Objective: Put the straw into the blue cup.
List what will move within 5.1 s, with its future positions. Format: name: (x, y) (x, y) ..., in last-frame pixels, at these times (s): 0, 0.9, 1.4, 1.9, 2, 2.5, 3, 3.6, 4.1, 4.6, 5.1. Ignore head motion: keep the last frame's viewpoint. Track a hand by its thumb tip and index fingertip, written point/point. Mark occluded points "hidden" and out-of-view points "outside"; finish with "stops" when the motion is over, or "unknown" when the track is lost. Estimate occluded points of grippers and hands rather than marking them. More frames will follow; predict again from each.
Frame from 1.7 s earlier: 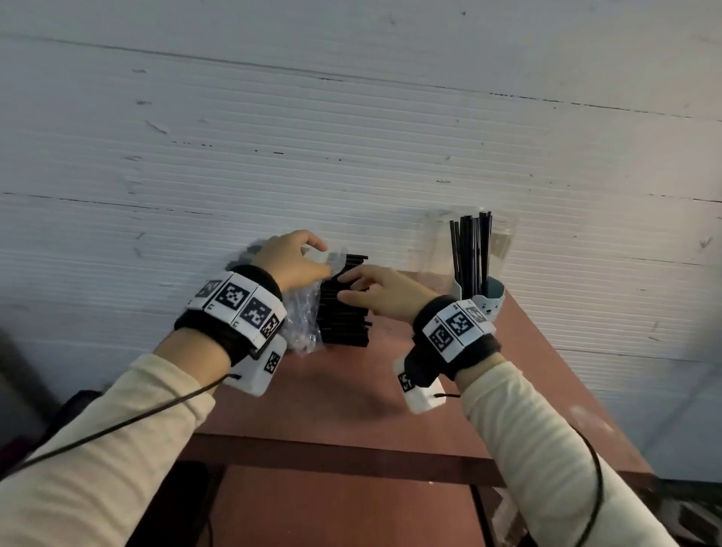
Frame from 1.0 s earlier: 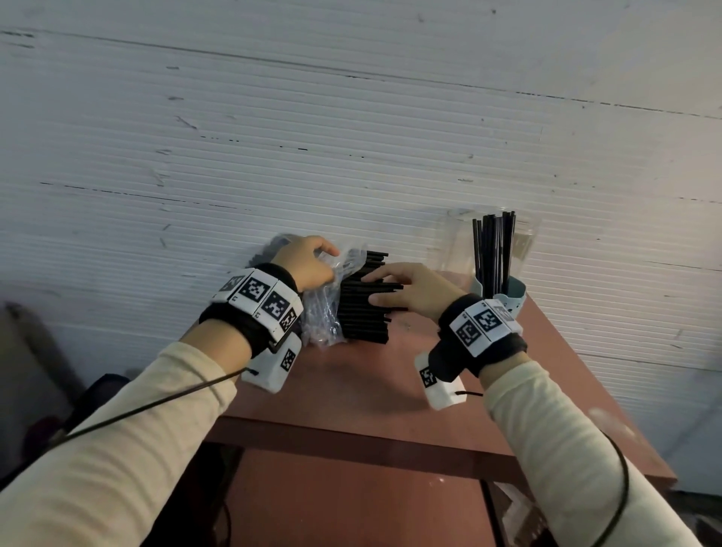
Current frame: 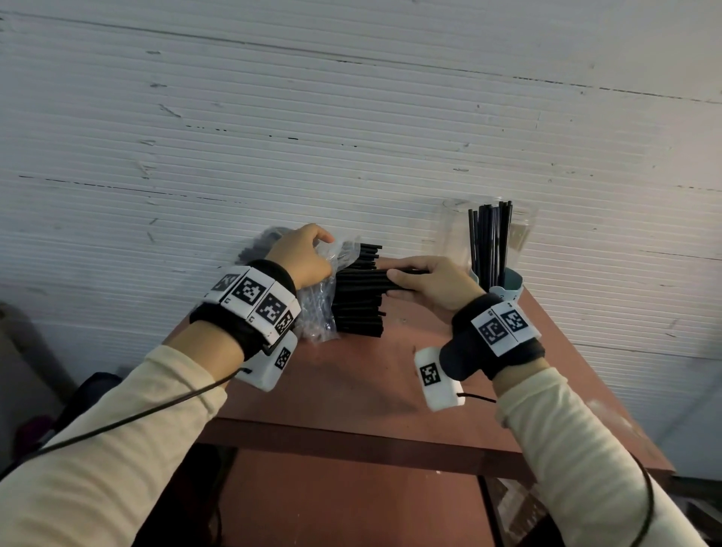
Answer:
bundle of black straws: (372, 279) (506, 216) (472, 295) (469, 288) (474, 280) (465, 284) (477, 267) (590, 216) (540, 225) (507, 244) hidden
clear plastic bag of black straws: (309, 291) (294, 282) stops
left hand: (326, 266)/(331, 236) (509, 244)/(479, 257) (509, 304)/(500, 306) (503, 306)/(493, 299) (513, 296)/(495, 289) (502, 314)/(485, 315) (507, 293)/(485, 314) (534, 298)/(464, 242) (511, 303)/(499, 272) (516, 304)/(503, 271) (528, 302)/(481, 266)
right hand: (389, 276)/(381, 268) (545, 172)/(555, 133) (475, 223)/(472, 210) (474, 225)/(466, 209) (472, 215)/(467, 202) (461, 235)/(458, 220) (479, 235)/(515, 191) (574, 190)/(574, 201) (518, 209)/(531, 225) (497, 226)/(515, 208) (500, 211)/(508, 191)

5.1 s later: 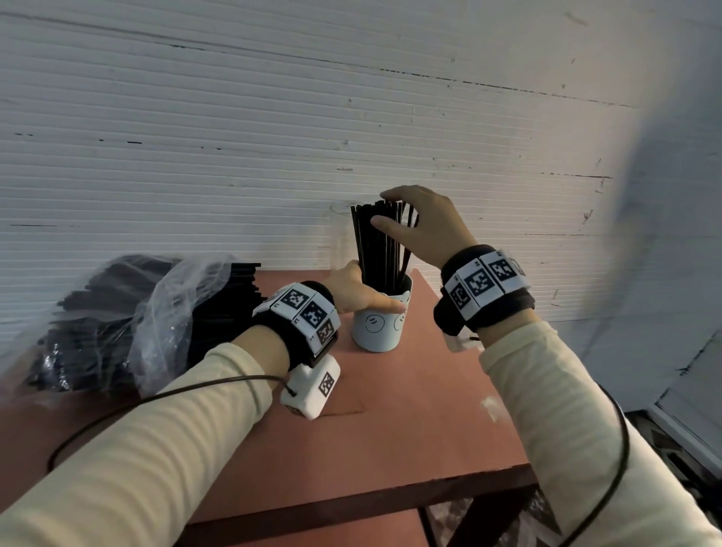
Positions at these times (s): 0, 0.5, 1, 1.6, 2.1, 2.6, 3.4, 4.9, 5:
bundle of black straws: hidden hidden hidden (228, 326) (237, 326) (242, 316) (300, 281) (377, 308) (383, 312)
clear plastic bag of black straws: (141, 325) (141, 325) (159, 334) (156, 336) (157, 336) (156, 337) (146, 329) stops
left hand: (414, 310)/(374, 271) (276, 263)/(284, 245) (180, 314)/(190, 279) (181, 316)/(186, 279) (183, 316)/(188, 281) (181, 317)/(187, 276) (298, 285)/(287, 288) (421, 326)/(390, 347) (422, 350)/(394, 361)
right hand: (375, 215)/(383, 192) (317, 236)/(311, 234) (204, 354)/(193, 326) (241, 327)/(235, 315) (243, 328)/(242, 319) (266, 300)/(260, 304) (329, 262)/(316, 256) (349, 288)/(368, 235) (346, 321)/(352, 292)

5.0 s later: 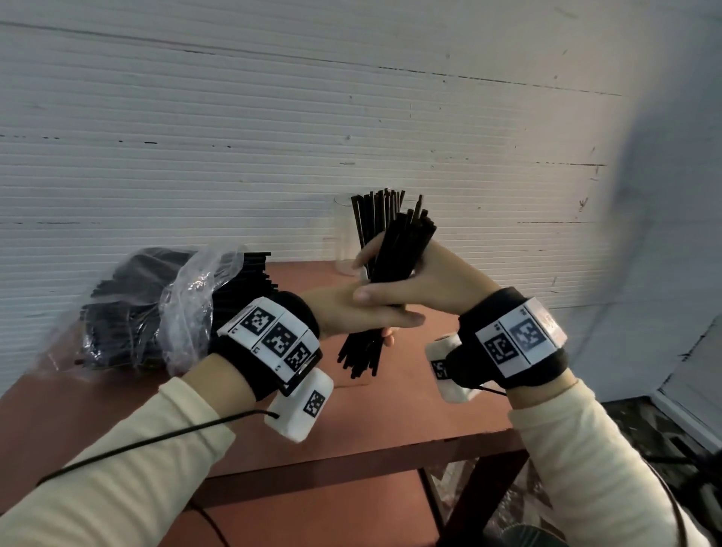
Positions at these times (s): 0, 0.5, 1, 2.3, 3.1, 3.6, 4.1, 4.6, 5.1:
bundle of black straws: (386, 288) (451, 194) (419, 203) (394, 239) hidden hidden hidden hidden hidden
bundle of black straws: hidden hidden hidden hidden hidden hidden (239, 317) (241, 313) (243, 300)
clear plastic bag of black straws: (171, 311) (171, 311) (171, 311) (171, 311) (171, 311) (181, 320) (186, 318) (189, 315) (191, 314)
left hand: (422, 321)/(396, 332) (416, 282)/(349, 227) (410, 293)/(381, 253) (414, 298)/(379, 253) (239, 248)/(242, 234) (190, 291)/(199, 264) (195, 283)/(195, 258) (194, 288)/(196, 258) (195, 290)/(196, 258)
right hand: (353, 294)/(357, 270) (432, 168)/(446, 174) (395, 191)/(420, 204) (387, 181)/(383, 199) (288, 279)/(285, 276) (227, 330)/(231, 303) (231, 339)/(226, 305) (243, 327)/(232, 303) (241, 306)/(232, 291)

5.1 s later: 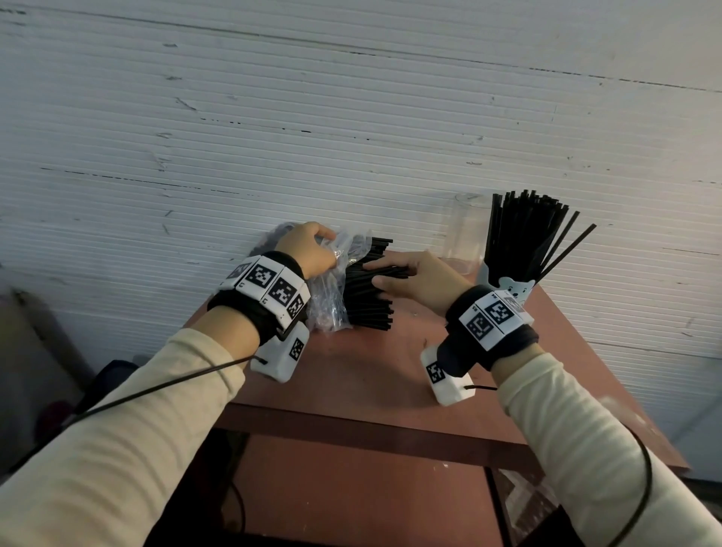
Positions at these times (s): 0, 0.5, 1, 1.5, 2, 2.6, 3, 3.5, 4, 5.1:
bundle of black straws: (375, 276) (397, 279) (468, 240) (473, 281) (483, 265) (599, 216) (579, 205) (541, 222) hidden hidden
left hand: (332, 261)/(335, 234) (350, 246)/(353, 215) (472, 251)/(452, 258) (509, 309)/(497, 301) (519, 275)/(498, 296) (549, 295)/(496, 240) (522, 299)/(503, 257) (526, 302)/(507, 252) (530, 302)/(506, 256) (365, 219)/(370, 207)
right hand: (374, 282)/(365, 267) (429, 275)/(417, 265) (508, 228)/(497, 206) (482, 219)/(467, 213) (497, 211)/(521, 167) (584, 193)/(593, 196) (576, 174)/(580, 180) (511, 219)/(532, 212) (526, 203)/(514, 189) (392, 270)/(387, 262)

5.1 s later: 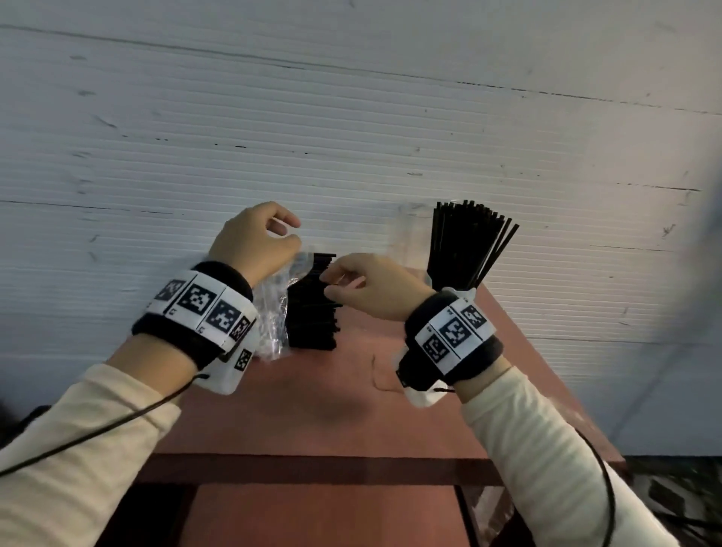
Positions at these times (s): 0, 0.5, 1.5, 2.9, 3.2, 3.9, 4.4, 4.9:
bundle of black straws: hidden hidden (303, 297) (326, 302) (354, 297) (388, 262) (394, 296) (409, 288)
clear plastic bag of black straws: (257, 305) (249, 307) (251, 309) (256, 307) (240, 300) stops
left hand: (296, 237)/(301, 225) (262, 286)/(276, 259) (282, 295)/(287, 263) (274, 288)/(282, 256) (370, 316)/(360, 268) (404, 271)/(375, 286) (437, 305)/(421, 312) (444, 312)/(411, 331)
right hand: (327, 289)/(323, 281) (292, 337)/(284, 306) (304, 297)/(299, 295) (341, 295)/(336, 297) (376, 290)/(370, 291) (402, 237)/(396, 221) (392, 236)/(379, 234) (398, 246)/(414, 192)

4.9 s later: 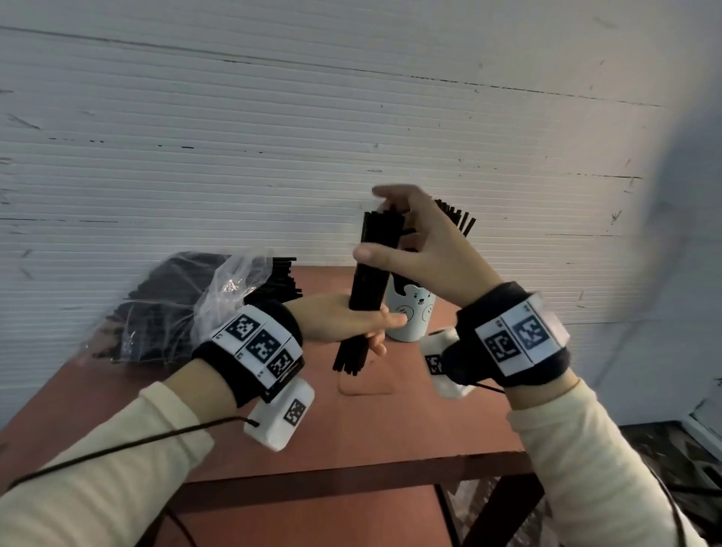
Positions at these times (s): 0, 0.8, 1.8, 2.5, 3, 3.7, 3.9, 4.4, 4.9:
bundle of black straws: (369, 290) (467, 197) (420, 228) hidden hidden hidden hidden hidden hidden
left hand: (406, 312)/(374, 333) (440, 300)/(413, 255) (434, 301)/(414, 255) (394, 293)/(379, 244) (239, 262)/(241, 245) (195, 272)/(230, 246) (195, 281)/(222, 251) (205, 291)/(223, 257) (202, 295)/(219, 260)
right hand: (352, 248)/(368, 191) (448, 170)/(458, 178) (411, 200)/(401, 175) (398, 200)/(394, 167) (267, 304)/(262, 290) (231, 326)/(206, 294) (231, 332)/(202, 317) (237, 335)/(221, 315) (229, 330)/(210, 315)

